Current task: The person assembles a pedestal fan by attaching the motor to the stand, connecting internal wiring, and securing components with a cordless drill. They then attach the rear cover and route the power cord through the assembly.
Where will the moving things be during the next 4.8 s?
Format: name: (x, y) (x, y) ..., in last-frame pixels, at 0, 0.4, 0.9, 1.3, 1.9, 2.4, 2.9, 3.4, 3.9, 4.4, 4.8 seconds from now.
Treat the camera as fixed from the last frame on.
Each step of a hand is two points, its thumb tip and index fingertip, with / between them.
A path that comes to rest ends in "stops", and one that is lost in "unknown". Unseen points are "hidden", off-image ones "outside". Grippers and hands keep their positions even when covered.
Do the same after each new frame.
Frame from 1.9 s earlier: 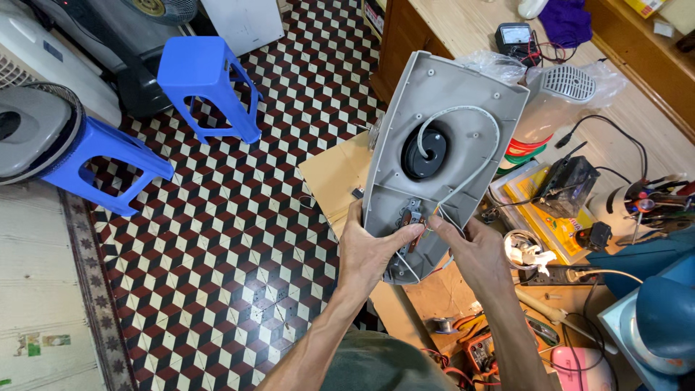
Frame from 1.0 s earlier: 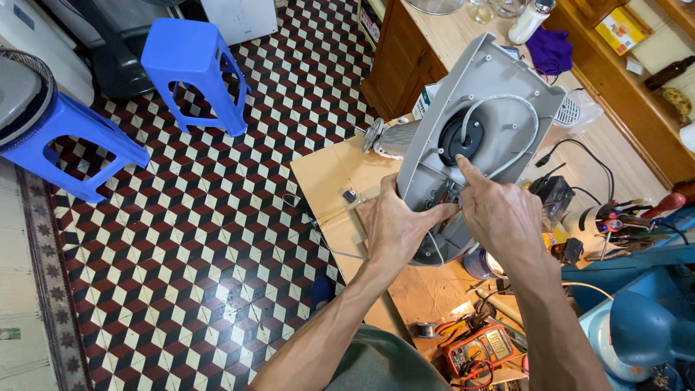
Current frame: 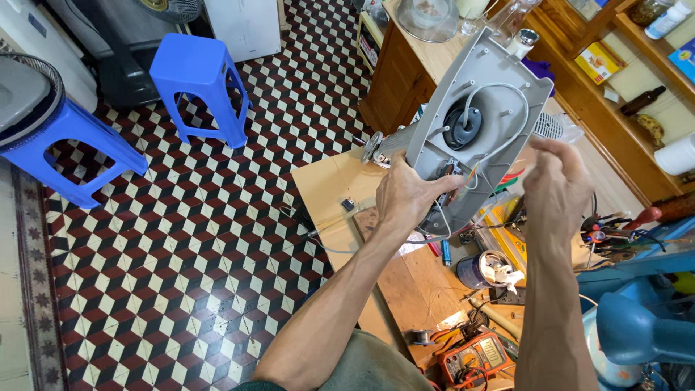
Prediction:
grey fan stand with base and motor: (469, 133) (475, 147) (474, 159) (463, 154) (460, 148) (465, 152) (469, 158) (469, 161) (470, 163) (471, 155) (474, 154)
small metal screw: hidden hidden hidden hidden hidden hidden (512, 234) (462, 192) (448, 194) (451, 194) (457, 192)
left hand: (461, 183)/(410, 161) (467, 193)/(418, 172) (472, 203)/(432, 181) (461, 203)/(421, 178) (458, 201)/(422, 181) (459, 204)/(423, 184) (461, 207)/(427, 187) (456, 207)/(425, 192) (454, 211)/(416, 188) (457, 209)/(419, 183) (460, 209)/(421, 186)
right hand: (539, 161)/(528, 150) (445, 271)/(442, 268) (435, 283)/(437, 282) (444, 287)/(444, 281) (453, 276)/(454, 273) (442, 266)/(445, 268) (515, 242)/(515, 239) (461, 198)/(463, 192) (454, 198)/(452, 191) (458, 197)/(459, 190) (464, 197)/(463, 190)

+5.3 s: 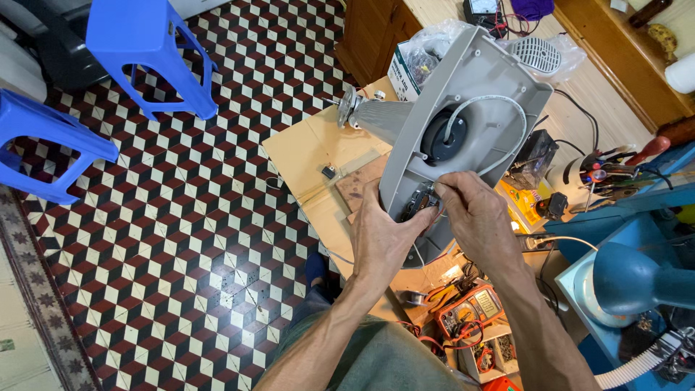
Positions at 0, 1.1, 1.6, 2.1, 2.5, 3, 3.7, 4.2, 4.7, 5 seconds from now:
grey fan stand with base and motor: (447, 137) (447, 141) (453, 153) (456, 157) (462, 182) (436, 220) (484, 208) (462, 202) (459, 196) (460, 194)
yellow and black cordless drill: hidden hidden hidden outside outside outside outside outside (524, 369) (529, 367)
left hand: (434, 212)/(391, 185) (434, 211)/(395, 188) (442, 211)/(401, 180) (440, 221)/(407, 180) (449, 238)/(416, 203) (439, 240)/(415, 224) (479, 266)/(434, 231) (455, 255)/(418, 229) stops
right hand: (440, 189)/(441, 183) (443, 192)/(445, 191) (565, 285)/(552, 277) outside outside outside outside outside (499, 364)/(512, 347) (501, 359)/(511, 345)

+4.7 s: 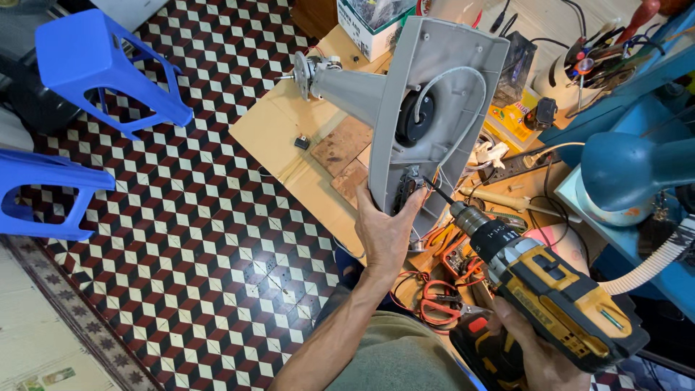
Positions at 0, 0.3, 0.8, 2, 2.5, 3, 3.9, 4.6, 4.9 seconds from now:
grey fan stand with base and motor: (418, 125) (420, 121) (418, 125) (415, 117) (414, 112) (406, 113) (328, 75) (323, 55) (323, 58)
yellow and black cordless drill: (538, 299) (544, 294) (552, 284) (536, 292) (536, 293) (544, 295) (485, 245) (470, 212) (462, 203)
small metal screw: hidden hidden hidden hidden hidden hidden (317, 130) (297, 100) (284, 88)
left hand: (425, 190)/(382, 177) (425, 189)/(386, 177) (425, 194)/(384, 181) (423, 187)/(379, 174) (421, 183)/(379, 173) (415, 182)/(367, 167) (341, 141)/(281, 110) (320, 116)/(283, 86) (303, 106)/(281, 82)
right hand: (502, 302)/(515, 279) (506, 296)/(515, 278) (513, 290)/(516, 277) (496, 293)/(503, 281) (497, 294)/(501, 284) (494, 292)/(498, 281) (452, 249)/(458, 209) (439, 216)/(440, 180) (432, 207)/(426, 177)

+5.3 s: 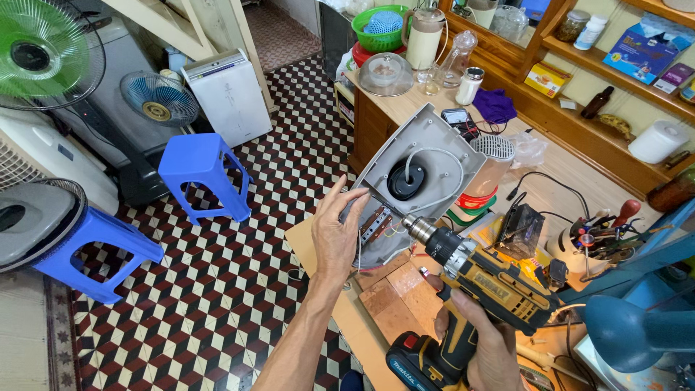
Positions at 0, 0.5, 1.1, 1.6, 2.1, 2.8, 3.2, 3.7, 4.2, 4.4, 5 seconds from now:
grey fan stand with base and motor: (406, 187) (406, 187) (406, 187) (406, 187) (406, 187) (402, 201) (401, 202) (399, 205) (410, 213) (425, 216) (428, 222)
yellow and black cordless drill: (480, 298) (463, 289) (459, 288) (459, 291) (482, 299) (510, 322) (506, 324) (502, 323) (512, 315) (524, 332) (522, 335)
small metal screw: (364, 184) (345, 196) (340, 198) (341, 199) (352, 195) (383, 227) (384, 230) (385, 232) hidden hidden hidden
left hand: (364, 200)/(364, 191) (339, 193)/(350, 196) (336, 191)/(349, 196) (339, 191)/(350, 199) (330, 191)/(350, 197) (369, 242)/(349, 218) (372, 243)/(353, 219) (373, 244)/(354, 221) (382, 256)/(362, 238) (402, 261)/(376, 242) (407, 268)/(384, 255)
right hand: (457, 291)/(455, 271) (442, 287)/(437, 268) (440, 289)/(432, 269) (439, 290)/(430, 271) (460, 297)/(453, 272) (479, 339)/(477, 321) (470, 335)/(479, 311) (465, 332)/(471, 321) (480, 339)/(481, 318) (499, 361)/(486, 339) (479, 354)/(486, 330)

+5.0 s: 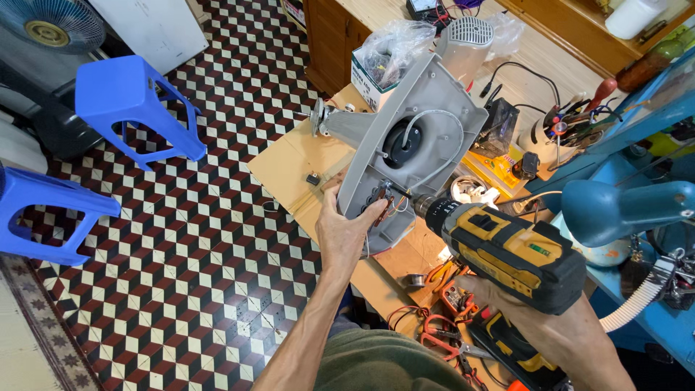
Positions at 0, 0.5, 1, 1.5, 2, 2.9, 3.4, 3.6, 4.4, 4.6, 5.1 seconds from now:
grey fan stand with base and motor: (404, 150) (403, 155) (402, 158) (420, 179) (417, 189) (419, 194) (407, 183) (406, 152) (416, 165) (414, 179) (415, 202)
yellow and black cordless drill: (508, 258) (511, 262) (510, 265) (506, 293) (496, 300) (507, 324) (514, 322) (482, 312) (455, 271) (468, 279) (507, 328)
left hand: (384, 203)/(356, 191) (387, 209)/(358, 194) (392, 211)/(362, 199) (411, 232)/(381, 217) (409, 243)/(382, 227) (408, 249)/(380, 228) (399, 232)/(368, 213) (397, 197)/(363, 178) (415, 216)/(385, 204) (413, 233)/(383, 218) (410, 258)/(383, 242)
right hand: (466, 283)/(471, 257) (467, 284)/(476, 272) (474, 285)/(478, 264) (482, 311)/(481, 287) (488, 321)/(490, 285) (491, 337)/(486, 281) (489, 325)/(492, 313) (465, 313)/(463, 303) (445, 264)/(443, 259) (454, 275)/(449, 270) (490, 326)/(488, 315)

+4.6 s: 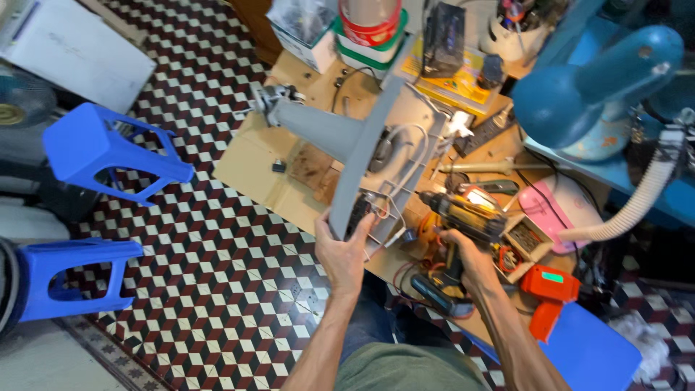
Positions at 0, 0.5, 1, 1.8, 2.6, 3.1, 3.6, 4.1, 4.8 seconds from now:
grey fan stand with base and motor: (364, 152) (377, 173) (390, 172) (390, 162) (390, 162) (390, 162) (390, 162) (390, 162) (396, 161)
yellow and black cordless drill: (462, 234) (507, 278) (544, 314) (538, 373) outside (629, 368) (617, 359) (555, 338) (524, 344)
left hand: (368, 215)/(336, 209) (377, 240)/(348, 231) (410, 235)/(388, 222) (408, 222)/(430, 228) (442, 239)/(452, 251) (469, 272)/(477, 280) (469, 274)/(477, 277) (426, 263)/(429, 263) (394, 245)/(380, 228)
right hand: (445, 235)/(440, 229) (487, 281)/(485, 269) (520, 311)/(516, 292) (501, 367)/(495, 337) outside (598, 377)/(592, 372) (589, 371)/(573, 356) (537, 347)/(525, 322) (500, 350)/(493, 337)

